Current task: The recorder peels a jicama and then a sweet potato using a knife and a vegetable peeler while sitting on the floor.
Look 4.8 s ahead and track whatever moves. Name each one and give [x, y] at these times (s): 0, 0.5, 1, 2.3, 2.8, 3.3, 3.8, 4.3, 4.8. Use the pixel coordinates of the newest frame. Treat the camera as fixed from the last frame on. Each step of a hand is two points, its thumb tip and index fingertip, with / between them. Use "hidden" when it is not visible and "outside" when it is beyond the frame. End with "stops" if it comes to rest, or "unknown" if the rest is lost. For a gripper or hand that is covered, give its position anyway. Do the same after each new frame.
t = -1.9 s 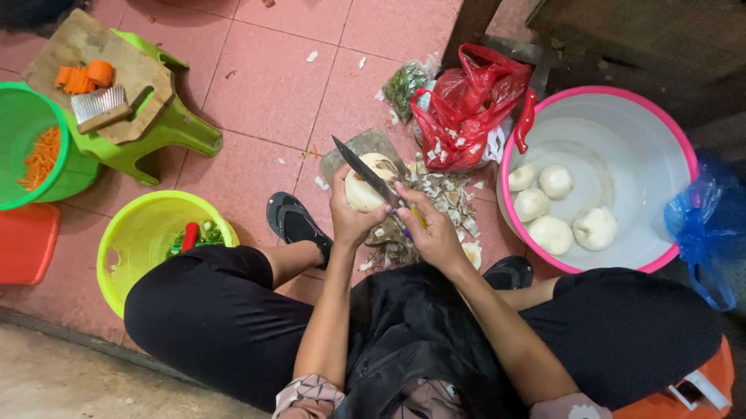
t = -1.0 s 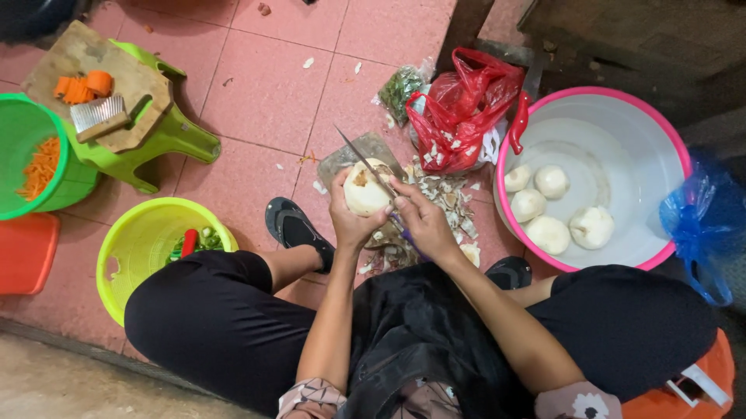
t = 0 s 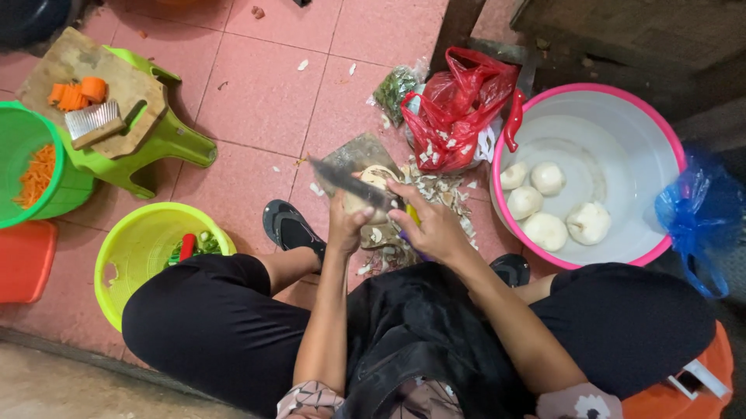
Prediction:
peeled white jicama: [369, 194] [368, 191] [364, 192] [373, 192] [369, 190] [371, 188] [378, 190] [388, 194] [386, 188]
yellow-handled knife: [366, 192] [366, 198] [392, 162] [373, 196] [369, 187] [378, 170] [377, 198] [393, 158] [440, 163]
left hand: [378, 210]/[365, 174] [366, 205]/[358, 165] [375, 208]/[342, 173] [399, 222]/[370, 172] [397, 215]/[358, 175] [390, 202]/[348, 171] [400, 226]/[375, 177] [405, 222]/[381, 171] [392, 223]/[365, 165]
right hand: [392, 217]/[387, 186] [389, 217]/[379, 182] [404, 175]/[389, 175] [401, 220]/[392, 179] [393, 211]/[389, 175] [395, 197]/[391, 171] [398, 224]/[394, 183] [417, 182]/[407, 171] [433, 188]/[433, 151]

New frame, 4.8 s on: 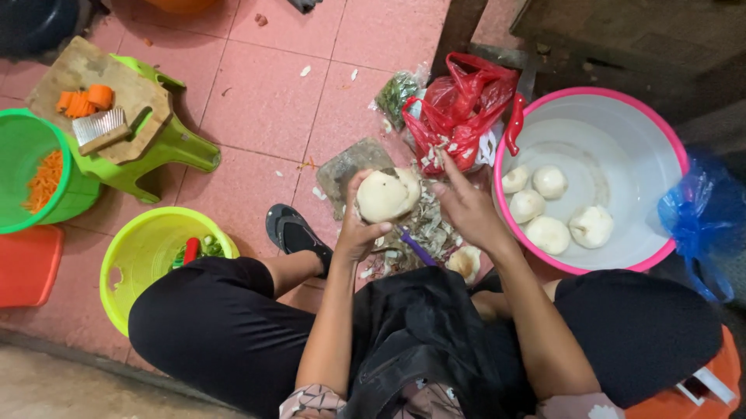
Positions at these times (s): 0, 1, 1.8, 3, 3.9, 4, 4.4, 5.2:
peeled white jicama: [387, 194] [372, 201] [374, 201] [381, 203] [370, 202] [365, 201] [361, 189] [335, 200]
yellow-handled knife: [441, 169] [375, 207] [377, 202] [391, 170] [369, 191] [368, 183] [426, 156] [368, 248]
left hand: [393, 229]/[366, 171] [396, 224]/[369, 178] [394, 219]/[367, 176] [368, 216]/[366, 173] [391, 214]/[360, 186] [391, 211]/[354, 179] [323, 185]/[356, 175] [323, 182]/[327, 197]
right hand: [434, 194]/[434, 157] [404, 229]/[391, 194] [404, 216]/[391, 183] [411, 205]/[412, 165] [391, 214]/[384, 188] [389, 207]/[382, 187] [439, 187]/[431, 186] [372, 261]/[379, 255]

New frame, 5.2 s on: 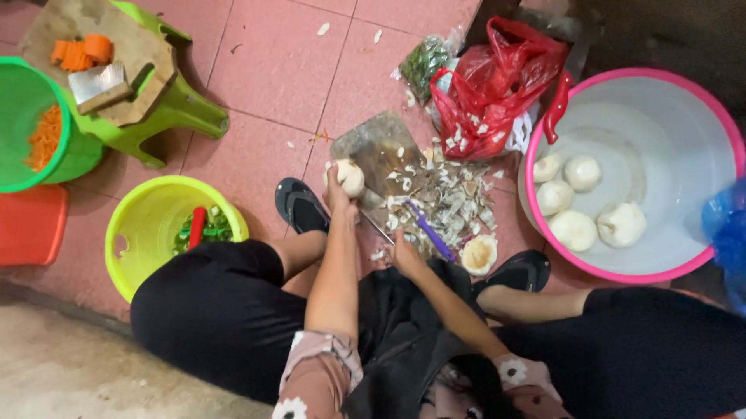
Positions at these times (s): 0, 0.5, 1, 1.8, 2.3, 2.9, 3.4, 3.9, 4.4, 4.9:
peeled white jicama: [347, 178] [381, 203] [376, 204] [370, 202] [379, 207] [394, 203] [390, 208] [395, 203] [388, 196] [389, 200]
yellow-handled knife: [381, 230] [406, 216] [390, 220] [387, 206] [400, 215] [427, 210] [435, 209] [408, 204] [434, 175] [407, 217]
left hand: [335, 158]/[338, 172] [381, 191]/[370, 198] [372, 196]/[359, 203] [378, 196]/[360, 202] [381, 197]/[364, 204] [379, 189]/[371, 182] [368, 156]/[357, 169] [399, 220]/[387, 194] [400, 214]/[378, 186] [399, 221]/[375, 194]
right hand: [385, 245]/[393, 238] [410, 234]/[415, 229] [405, 239]/[403, 237] [394, 224]/[393, 225] [405, 223]/[407, 222] [425, 228]/[432, 225] [433, 226]/[438, 224] [393, 217]/[405, 188] [422, 197]/[431, 198] [411, 231]/[415, 215]

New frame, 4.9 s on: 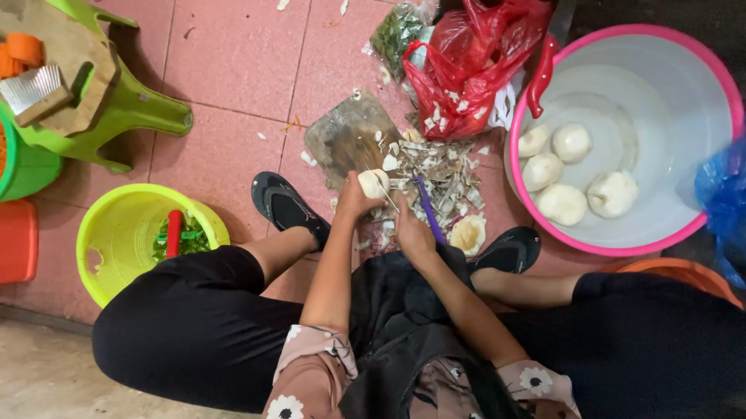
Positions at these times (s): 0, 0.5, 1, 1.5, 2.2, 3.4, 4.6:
yellow-handled knife: [392, 201] [386, 184] [380, 175] [414, 178] [403, 179] [388, 200] [434, 163]
left hand: [385, 204]/[359, 178] [381, 206]/[358, 180] [382, 202]/[358, 179] [384, 205]/[360, 179] [382, 213]/[356, 196] [385, 205]/[360, 179] [386, 193]/[354, 168]
right hand: [397, 216]/[400, 198] [391, 205]/[391, 197] [389, 191]/[394, 187] [410, 188]/[416, 183] [395, 200]/[402, 194] [402, 216]/[403, 209] [429, 187]/[436, 172]

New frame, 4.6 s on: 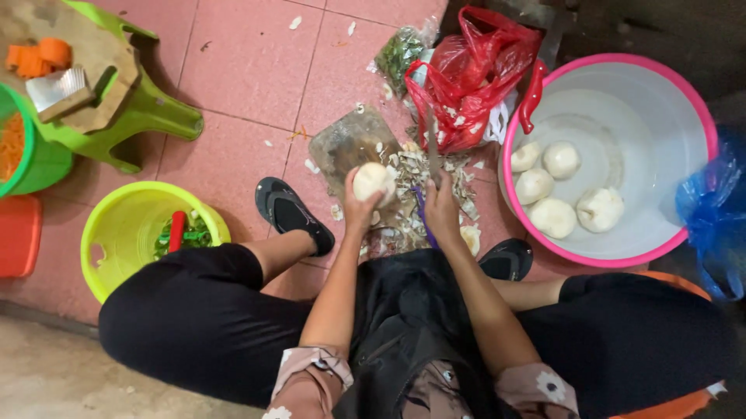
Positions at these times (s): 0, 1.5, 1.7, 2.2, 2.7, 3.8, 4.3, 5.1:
peeled white jicama: [373, 184] [359, 165] [368, 170] [369, 161] [363, 166] [355, 167] [360, 172] [366, 165]
yellow-handled knife: [434, 161] [447, 140] [412, 147] [367, 195] [367, 177] [349, 195] [394, 143] [358, 183]
left hand: [388, 190]/[358, 166] [322, 161]/[349, 145] [331, 163]/[364, 147] [331, 162]/[363, 149] [338, 167]/[354, 146] [313, 167]/[349, 144] [332, 183]/[334, 139] [341, 178]/[359, 156]
right hand: [428, 183]/[436, 170] [428, 175]/[428, 186] [386, 193]/[396, 174] [395, 217]/[414, 160] [387, 206]/[386, 169] [379, 221]/[385, 160] [414, 168]/[391, 147] [380, 208]/[395, 158]

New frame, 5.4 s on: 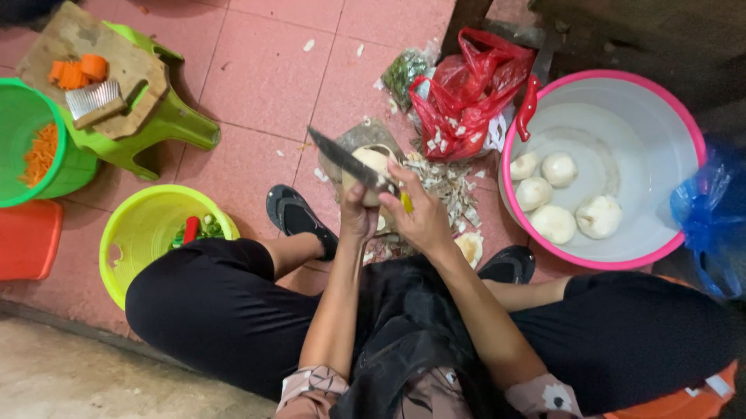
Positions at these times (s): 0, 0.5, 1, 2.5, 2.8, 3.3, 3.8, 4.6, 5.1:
peeled white jicama: [369, 172] [359, 177] [361, 192] [377, 210] [378, 212] [373, 210] [378, 214] stops
yellow-handled knife: [362, 172] [436, 155] [456, 183] [384, 215] [384, 215] [382, 210] [402, 219] [410, 232] [406, 219]
left hand: [362, 184]/[365, 160] [336, 187]/[347, 151] [321, 183]/[366, 163] [368, 204]/[361, 205] [368, 203]/[361, 207] [372, 204]/[363, 208] [376, 204]/[366, 206] [374, 198]/[369, 201] [377, 197]/[370, 201]
right hand: [379, 196]/[386, 166] [433, 148]/[426, 149] [445, 193]/[449, 189] [402, 236]/[401, 226] [398, 233]/[398, 229] [391, 217]/[391, 218] [392, 218]/[398, 218] [407, 229]/[407, 237] [401, 217]/[403, 228]

